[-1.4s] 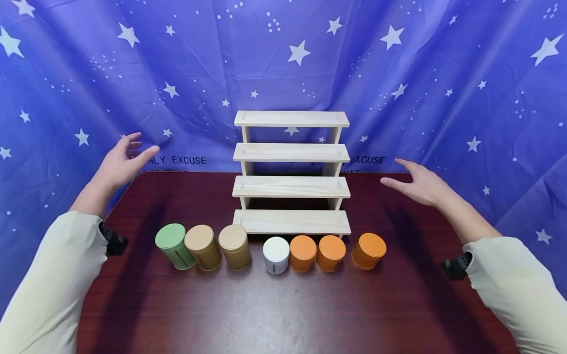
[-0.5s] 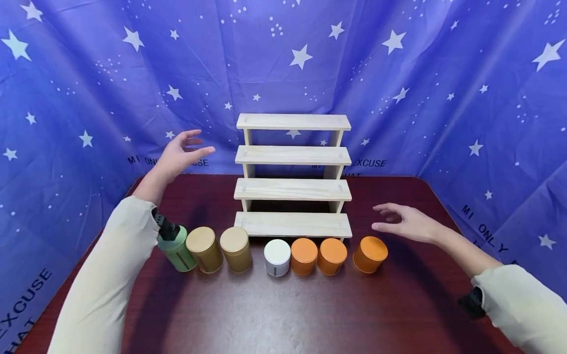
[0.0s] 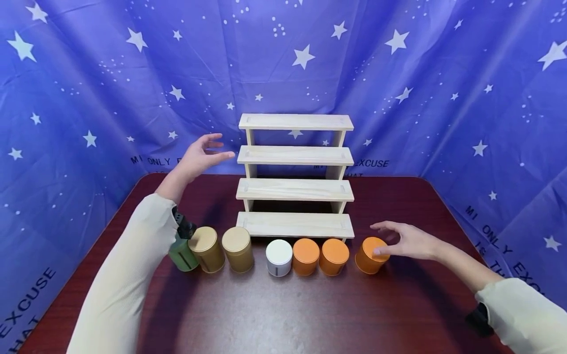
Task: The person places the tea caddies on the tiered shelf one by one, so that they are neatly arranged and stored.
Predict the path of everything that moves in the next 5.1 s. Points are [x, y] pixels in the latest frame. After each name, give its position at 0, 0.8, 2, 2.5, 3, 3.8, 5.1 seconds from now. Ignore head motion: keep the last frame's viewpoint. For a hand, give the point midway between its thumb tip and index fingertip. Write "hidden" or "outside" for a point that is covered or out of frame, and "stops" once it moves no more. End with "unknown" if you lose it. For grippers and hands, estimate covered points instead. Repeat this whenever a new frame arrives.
orange tea caddy: [372, 255] [372, 255] [372, 255] [373, 254] [372, 254] [372, 251] [374, 214]
left hand: [230, 143] [238, 148] [250, 151] stops
right hand: [379, 240] [376, 253] [376, 256] [376, 257] [375, 256] [376, 253] [378, 216]

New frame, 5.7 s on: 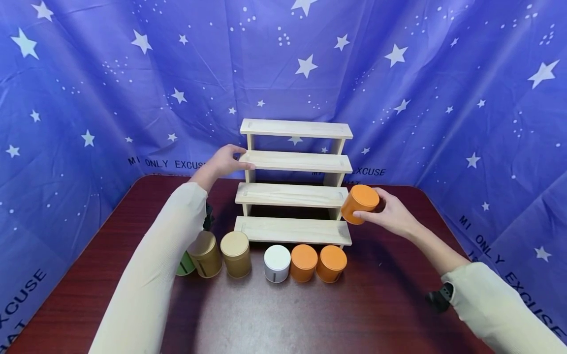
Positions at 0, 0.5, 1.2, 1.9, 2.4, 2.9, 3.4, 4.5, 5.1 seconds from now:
orange tea caddy: [360, 204] [346, 193] [330, 178] [314, 163] [303, 157] [294, 154] [287, 153] [281, 148] [278, 147]
right hand: [363, 204] [349, 192] [332, 178] [316, 161] [304, 156] [293, 151] [286, 150] [281, 145] [279, 144]

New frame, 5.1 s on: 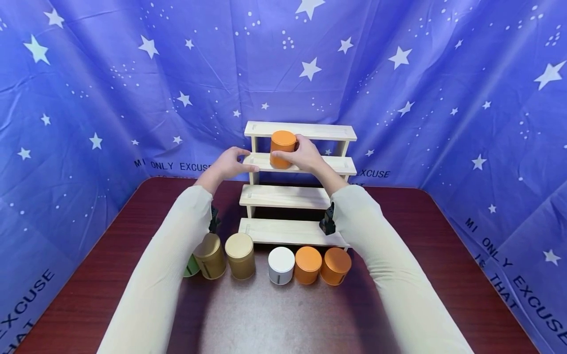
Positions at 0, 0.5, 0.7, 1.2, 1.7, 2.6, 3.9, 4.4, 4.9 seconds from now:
right hand: [283, 146] [281, 147] [280, 147] [281, 147] [281, 147] [292, 147] [317, 172] [326, 180] [332, 193]

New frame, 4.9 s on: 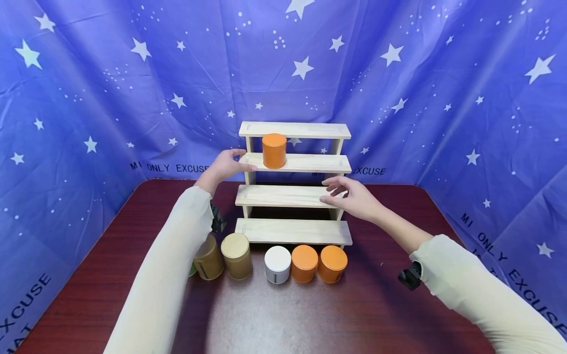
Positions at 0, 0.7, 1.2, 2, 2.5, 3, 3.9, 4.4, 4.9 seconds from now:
orange tea caddy: [332, 264] [332, 264] [332, 264] [332, 264] [332, 264] [332, 264] [333, 264] [336, 259] [339, 248]
right hand: [326, 191] [334, 222] [337, 244] [341, 262] [337, 265] [336, 265] [337, 265] [340, 259] [344, 249]

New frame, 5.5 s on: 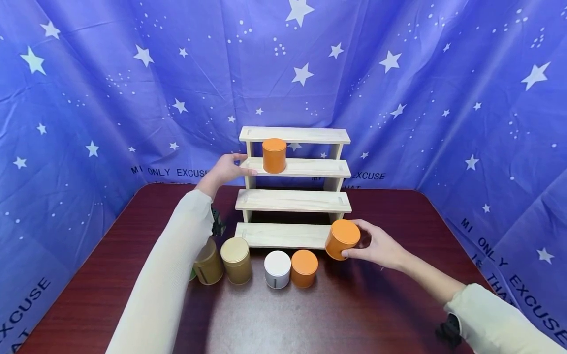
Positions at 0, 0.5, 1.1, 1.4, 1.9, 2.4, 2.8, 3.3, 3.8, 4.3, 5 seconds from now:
orange tea caddy: [342, 240] [339, 224] [335, 198] [332, 188] [328, 184] [324, 176] [322, 172] [318, 166] [316, 163] [314, 158] [308, 154]
right hand: [347, 240] [344, 226] [340, 198] [337, 189] [333, 183] [328, 175] [326, 171] [322, 165] [320, 162] [317, 156] [311, 152]

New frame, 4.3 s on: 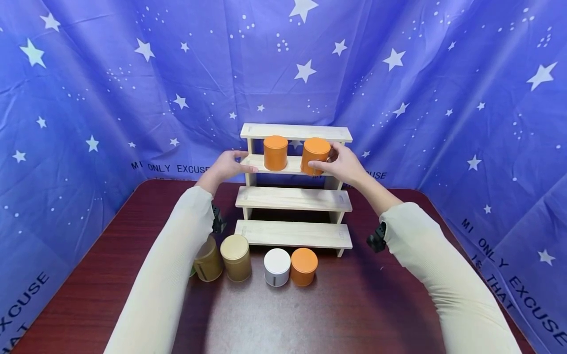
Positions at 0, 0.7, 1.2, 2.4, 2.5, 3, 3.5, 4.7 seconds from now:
orange tea caddy: [315, 156] [310, 152] [309, 151] [304, 151] stops
right hand: [318, 154] [313, 150] stops

